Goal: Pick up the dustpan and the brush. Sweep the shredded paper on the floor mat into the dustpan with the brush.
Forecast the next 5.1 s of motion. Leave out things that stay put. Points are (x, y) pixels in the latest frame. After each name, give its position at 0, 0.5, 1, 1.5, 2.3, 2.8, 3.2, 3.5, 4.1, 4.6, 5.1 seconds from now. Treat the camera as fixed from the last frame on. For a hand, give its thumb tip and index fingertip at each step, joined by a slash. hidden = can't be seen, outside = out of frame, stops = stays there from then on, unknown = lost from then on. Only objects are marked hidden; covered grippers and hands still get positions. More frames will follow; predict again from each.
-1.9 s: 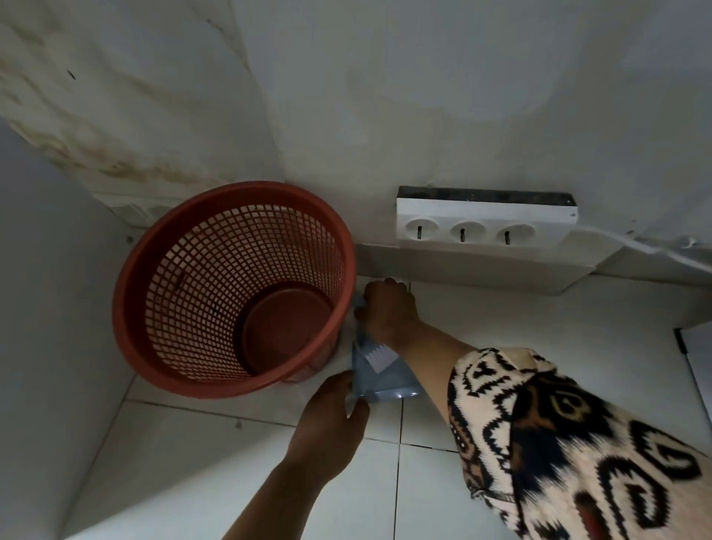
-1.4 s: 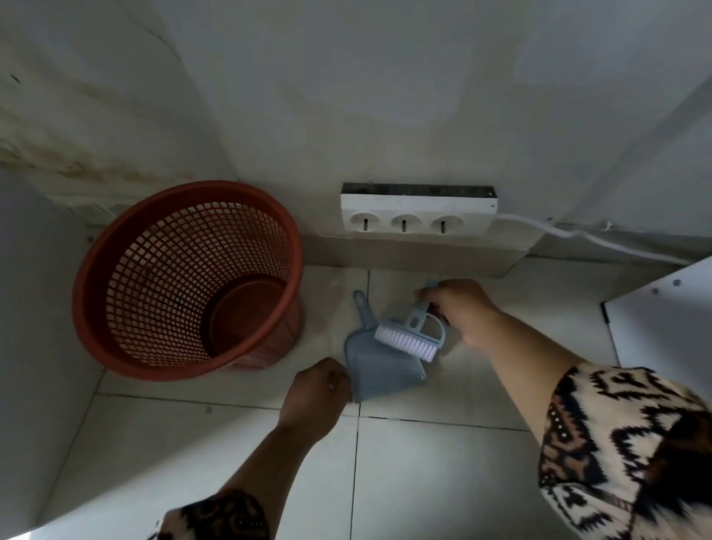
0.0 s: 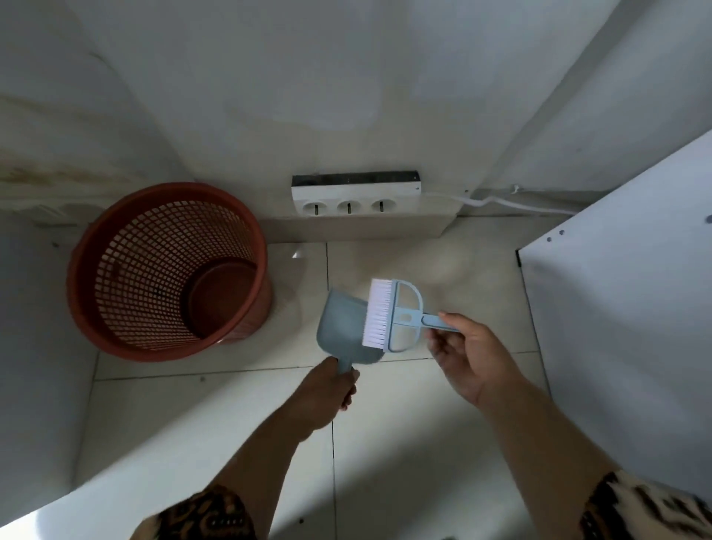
light blue dustpan: (346, 328) hidden hidden hidden hidden hidden hidden hidden outside outside outside
light blue hand brush: (396, 316) hidden hidden hidden hidden hidden hidden hidden hidden outside hidden

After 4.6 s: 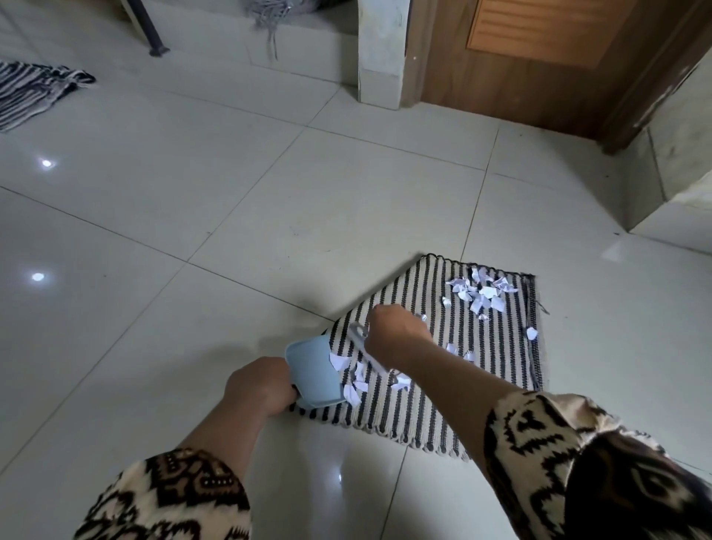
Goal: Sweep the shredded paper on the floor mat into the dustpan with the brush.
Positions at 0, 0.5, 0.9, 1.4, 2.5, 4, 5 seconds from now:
light blue dustpan: (313, 372) (321, 379) (329, 381) (331, 381) (355, 377) (361, 392) (401, 344)
light blue hand brush: (364, 346) (413, 321) (437, 323) (394, 344) (389, 364) (392, 390) (471, 342)
shredded white paper: (373, 373) (390, 360) (384, 371) (377, 380) (384, 383) (371, 393) (409, 340)
left hand: (287, 391)/(283, 391) (294, 392)/(291, 388) (306, 393)/(299, 382) (307, 398)/(299, 392) (339, 395)/(326, 400) (341, 408)/(331, 415) (388, 369)/(377, 382)
right hand: (370, 331)/(377, 334) (427, 326)/(427, 330) (449, 308)/(450, 313) (406, 352)/(405, 353) (408, 357)/(408, 360) (401, 374)/(400, 379) (502, 330)/(507, 344)

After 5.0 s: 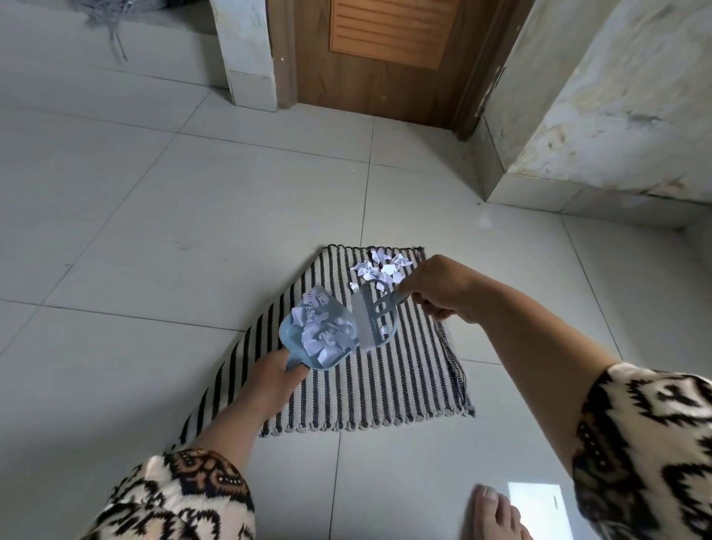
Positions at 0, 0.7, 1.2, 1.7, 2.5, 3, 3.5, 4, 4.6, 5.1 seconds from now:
light blue dustpan: (315, 334) (328, 316) (336, 312) (338, 313) (336, 328) (333, 364) (334, 365) (335, 368) (329, 378) (326, 381)
light blue hand brush: (374, 314) (398, 321) (400, 315) (416, 319) (424, 322) (403, 314) (378, 312) (391, 314) (379, 327) (390, 344)
shredded white paper: (322, 328) (330, 311) (338, 308) (335, 310) (334, 324) (331, 360) (332, 360) (337, 364) (327, 374) (323, 376)
left hand: (306, 362)/(297, 378) (328, 341)/(329, 350) (338, 340)/(337, 346) (333, 344)/(324, 356) (324, 356)/(329, 362) (311, 381)/(306, 402) (310, 380)/(303, 403) (309, 383)/(307, 400) (297, 393)/(292, 412) (293, 401)/(290, 416)
right hand: (397, 296)/(403, 307) (433, 309)/(428, 320) (440, 319)/(428, 326) (457, 317)/(446, 324) (444, 314)/(453, 325) (406, 305)/(408, 330) (384, 309)/(390, 329) (397, 309)/(403, 330) (385, 320)/(392, 343) (392, 321)/(399, 340)

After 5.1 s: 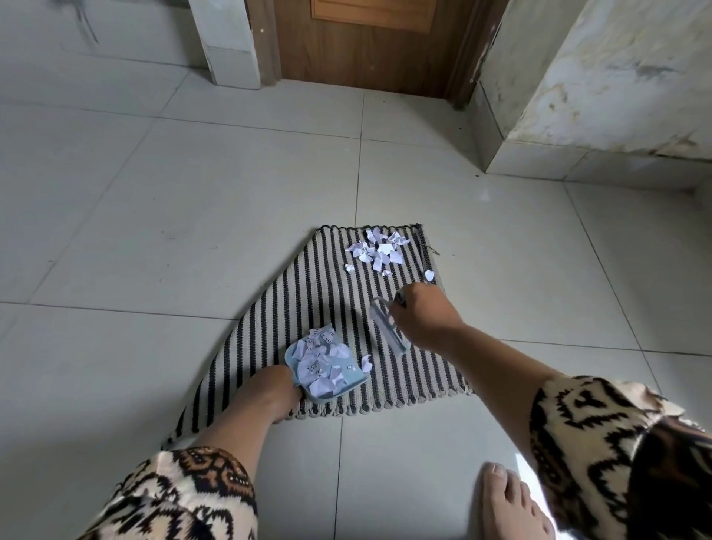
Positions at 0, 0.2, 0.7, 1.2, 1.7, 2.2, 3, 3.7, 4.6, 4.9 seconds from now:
light blue dustpan: (325, 365) (324, 366) (337, 361) (346, 314) (333, 305) (337, 310) (340, 316) (341, 341) (341, 347) (342, 348)
light blue hand brush: (388, 324) (377, 333) (365, 338) (418, 261) (421, 227) (371, 232) (369, 246) (377, 269) (404, 276) (409, 277)
shredded white paper: (322, 361) (323, 362) (336, 356) (342, 312) (331, 304) (334, 307) (343, 305) (347, 328) (350, 335) (351, 336)
left hand: (292, 387)/(289, 403) (289, 388)/(286, 403) (316, 379)/(321, 390) (329, 345)/(334, 357) (319, 330)/(320, 345) (320, 336)/(322, 345) (323, 340)/(326, 352) (314, 367)/(320, 380) (310, 369)/(315, 379) (309, 371)/(313, 382)
right hand: (390, 300)/(397, 319) (380, 318)/(387, 343) (372, 313)/(377, 333) (444, 236)/(442, 255) (428, 210)/(439, 229) (378, 228)/(388, 240) (372, 236)/(381, 248) (390, 268)/(393, 274) (409, 255)/(414, 269) (417, 275)/(422, 296)

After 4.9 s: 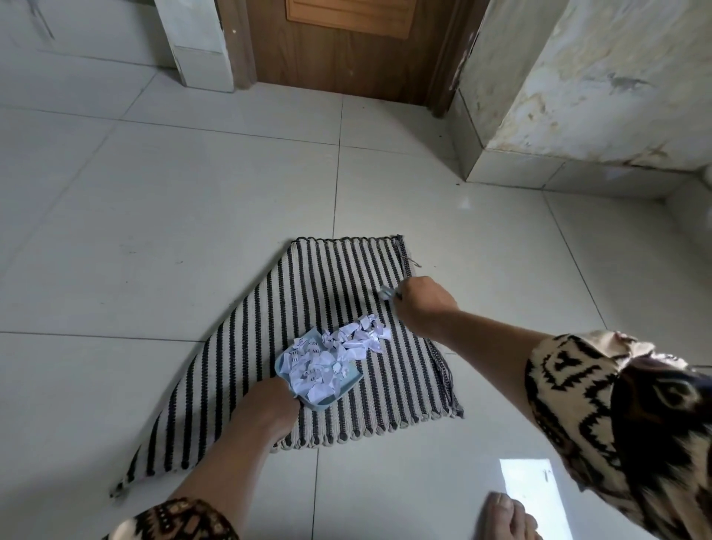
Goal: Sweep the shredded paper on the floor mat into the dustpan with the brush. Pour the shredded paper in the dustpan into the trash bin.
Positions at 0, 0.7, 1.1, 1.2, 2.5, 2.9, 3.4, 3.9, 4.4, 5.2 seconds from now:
light blue dustpan: (318, 371) (331, 375) (329, 353) (331, 349) (369, 207) outside hidden hidden hidden hidden
light blue hand brush: (388, 294) (347, 347) (339, 353) (340, 351) (385, 195) outside hidden hidden hidden hidden
shredded white paper: (327, 359) (329, 372) (325, 354) (324, 351) (366, 207) outside hidden hidden hidden hidden
left hand: (282, 397)/(286, 410) (309, 395)/(309, 415) (320, 380)/(316, 404) (319, 378)/(313, 402) (381, 236)/(391, 249) (500, 7)/(531, 3) unknown
right hand: (397, 291)/(402, 314) (350, 340)/(357, 367) (349, 371)/(350, 373) (348, 373)/(348, 372) (405, 211)/(417, 223) outside unknown

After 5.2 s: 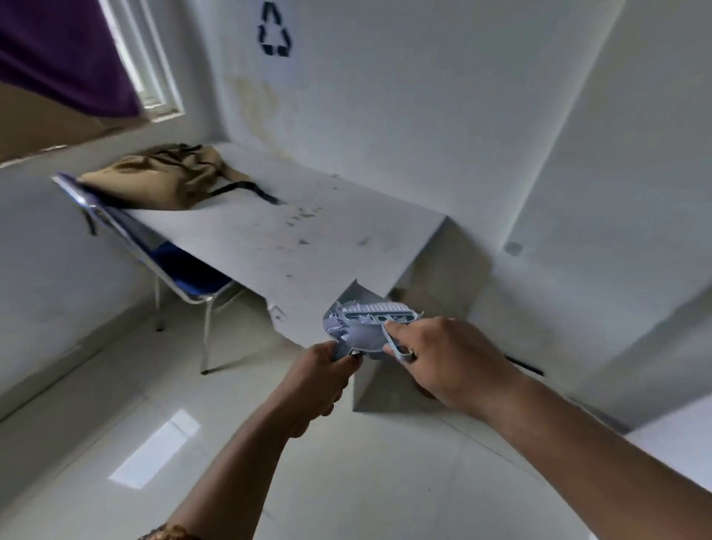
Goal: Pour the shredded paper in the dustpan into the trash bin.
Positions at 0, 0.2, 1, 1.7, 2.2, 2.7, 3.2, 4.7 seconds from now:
light blue dustpan: (362, 318) (462, 332) (458, 323) (438, 356) (436, 349) (442, 351) (442, 351) (438, 341)
light blue hand brush: (376, 317) (489, 327) (470, 313) (451, 346) (454, 346) (452, 339) stops
shredded white paper: (358, 327) (454, 340) (457, 327) (445, 352) (445, 344) stops
left hand: (358, 355)/(354, 367) (458, 365)/(457, 381) (455, 339)/(455, 342) (438, 366)/(436, 367) (437, 355)/(434, 360) (441, 359)/(440, 362) (440, 359)/(438, 362) (438, 353)/(435, 357)
right hand: (386, 341)/(386, 328) (507, 347)/(515, 353) (481, 320)/(477, 322) (458, 346)/(455, 349) (462, 344)/(460, 349) (458, 335)/(465, 339) (456, 333)/(462, 343) (459, 336)/(455, 339)

